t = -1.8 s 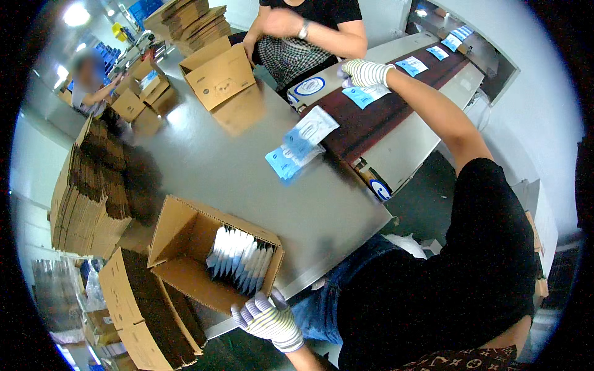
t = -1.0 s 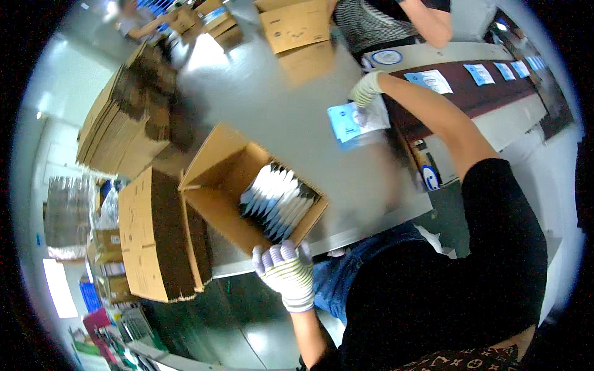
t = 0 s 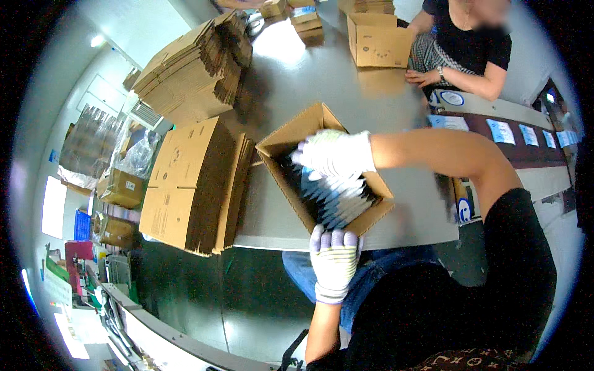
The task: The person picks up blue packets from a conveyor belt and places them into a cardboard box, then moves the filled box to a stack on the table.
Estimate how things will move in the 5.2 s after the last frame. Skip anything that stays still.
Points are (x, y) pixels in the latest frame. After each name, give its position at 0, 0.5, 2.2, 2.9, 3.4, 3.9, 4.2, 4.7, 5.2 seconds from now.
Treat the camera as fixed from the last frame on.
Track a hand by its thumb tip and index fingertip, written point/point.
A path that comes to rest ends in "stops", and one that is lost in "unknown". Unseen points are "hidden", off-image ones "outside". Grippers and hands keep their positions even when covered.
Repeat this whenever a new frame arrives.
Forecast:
bunch of blue and white packets: (311, 169) (321, 158) hidden hidden hidden hidden hidden hidden hidden
left hand: (358, 237)/(350, 237) (369, 230)/(361, 231) (249, 333)/(233, 326) outside outside outside outside outside outside
right hand: (314, 171)/(302, 158) (311, 185)/(309, 182) (319, 245)/(301, 232) (324, 217)/(317, 213) (324, 216)/(318, 215) (324, 216)/(317, 215) (323, 218)/(317, 218) stops

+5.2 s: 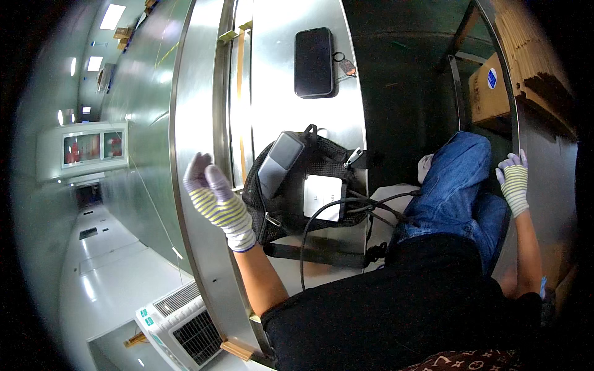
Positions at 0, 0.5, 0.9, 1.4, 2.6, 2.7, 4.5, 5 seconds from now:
brown cardboard box: hidden hidden hidden hidden hidden hidden (571, 251) (559, 235)
right hand: (499, 172)/(501, 168) (499, 171)/(502, 168) (497, 172)/(499, 169) (485, 175)/(489, 173) (472, 177)/(474, 177) (477, 173)/(480, 175) unknown

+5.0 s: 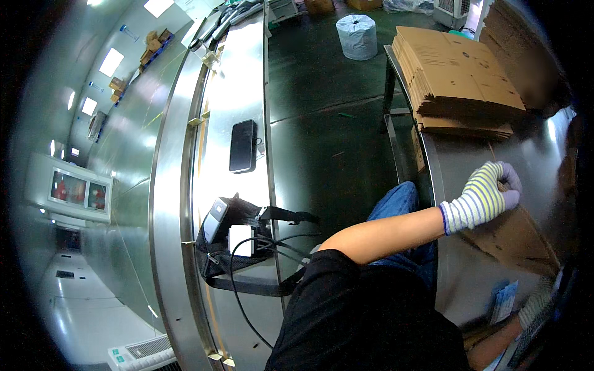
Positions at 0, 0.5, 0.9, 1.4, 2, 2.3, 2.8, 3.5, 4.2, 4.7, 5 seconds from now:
brown cardboard box: (512, 237) (499, 219) (499, 235) (498, 214) (479, 176) (478, 173) (480, 176) (471, 190) (475, 188) (480, 193) (481, 195)
bunch of blue and white packets: hidden hidden hidden hidden (536, 306) (536, 306) (499, 272) (473, 219) (463, 217) stops
bunch of blue and white packets: hidden hidden hidden hidden hidden hidden (509, 295) (509, 295) (509, 295) (485, 282) (555, 255)
left hand: (513, 194)/(511, 193) (500, 280)/(496, 260) (502, 254)/(494, 247) (467, 232)/(471, 223) (459, 207)/(469, 202) (468, 222)/(472, 209) (474, 220)/(479, 218) (455, 264)/(458, 262) (466, 256)/(469, 250) (466, 259)/(469, 255) (467, 265)/(472, 261)
right hand: (555, 277)/(562, 267) (538, 258)/(545, 244) (533, 260)/(538, 246) (521, 234)/(531, 224) (489, 237)/(503, 228) (536, 269)/(540, 265) (487, 278)/(507, 268) (467, 243)/(472, 235) (519, 299)/(524, 291) (465, 296)/(488, 284) (533, 265)/(548, 243)

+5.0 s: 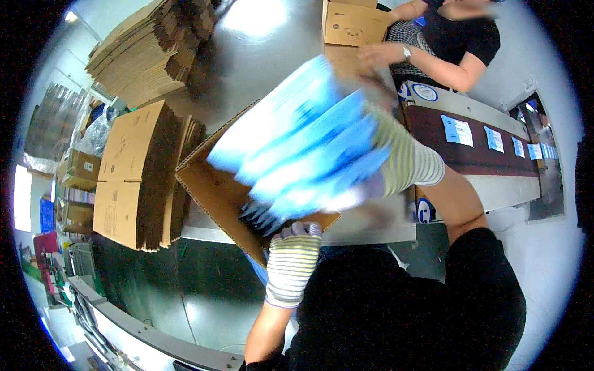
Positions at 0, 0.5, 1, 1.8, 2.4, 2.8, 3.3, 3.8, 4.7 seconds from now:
brown cardboard box: (246, 190) (253, 191) (254, 183) (253, 181) (250, 182) (251, 181) (252, 181) (243, 176) outside
bunch of blue and white packets: (302, 144) (253, 184) (253, 184) hidden hidden hidden hidden hidden hidden
bunch of blue and white packets: hidden hidden (385, 133) (385, 133) (385, 133) (365, 173) (376, 146) (239, 169) hidden
left hand: (308, 237)/(305, 230) (310, 244)/(306, 240) (297, 240)/(292, 235) (294, 242)/(289, 233) (297, 243)/(289, 229) (301, 240)/(294, 234) (303, 240)/(299, 233) (281, 245)/(275, 233) (149, 251)/(137, 241)
right hand: (312, 181)/(283, 152) (270, 199)/(236, 161) (431, 115)/(434, 100) (426, 122)/(424, 103) (395, 119)/(383, 108) (375, 184)/(369, 155) (367, 174)/(367, 132) (262, 231)/(255, 200) (283, 201)/(273, 177)

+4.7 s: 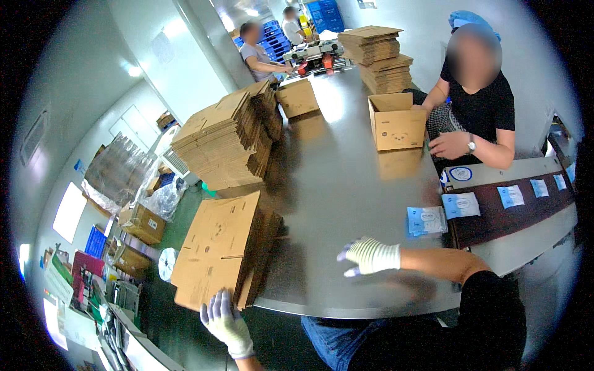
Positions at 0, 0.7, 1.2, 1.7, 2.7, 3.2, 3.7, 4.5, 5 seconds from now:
brown cardboard box: (215, 250) (354, 264) (333, 268) (328, 273) (332, 271) (292, 246) (315, 267) (315, 254) (306, 254)
left hand: (233, 303)/(225, 294) (291, 304)/(286, 296) (297, 288)/(295, 281) (335, 275)/(328, 270) (342, 274)/(338, 277) (261, 282)/(265, 276) (316, 303)/(315, 297) (324, 307)/(317, 302) (336, 299)/(324, 300)
right hand: (347, 278)/(340, 261) (394, 210)/(396, 191) (355, 259)/(359, 223) (350, 246)/(351, 229) (345, 241)/(349, 231) (353, 272)/(355, 228) (323, 297)/(322, 271) (340, 303)/(348, 291) (334, 292)/(350, 287)

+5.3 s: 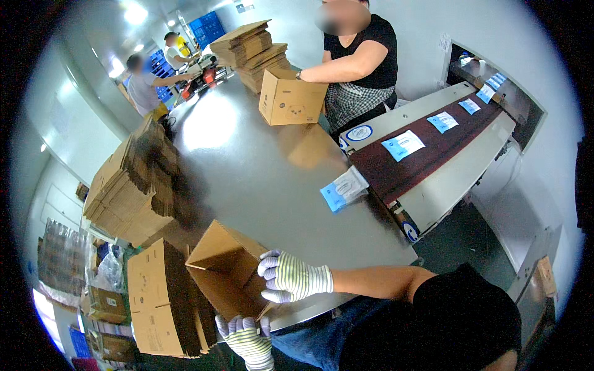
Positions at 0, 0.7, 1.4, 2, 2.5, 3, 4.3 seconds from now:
left hand: (267, 316)/(254, 325) (250, 318)/(255, 321) (251, 320)/(254, 323) (252, 322)/(253, 324) (252, 320)/(254, 323) (251, 321)/(254, 323) (253, 315)/(254, 322)
right hand: (266, 298)/(278, 288) (265, 296)/(277, 289) (268, 298)/(279, 289) (267, 297)/(279, 289) (269, 295)/(280, 288) (269, 297)/(278, 289) (330, 206)/(328, 189)

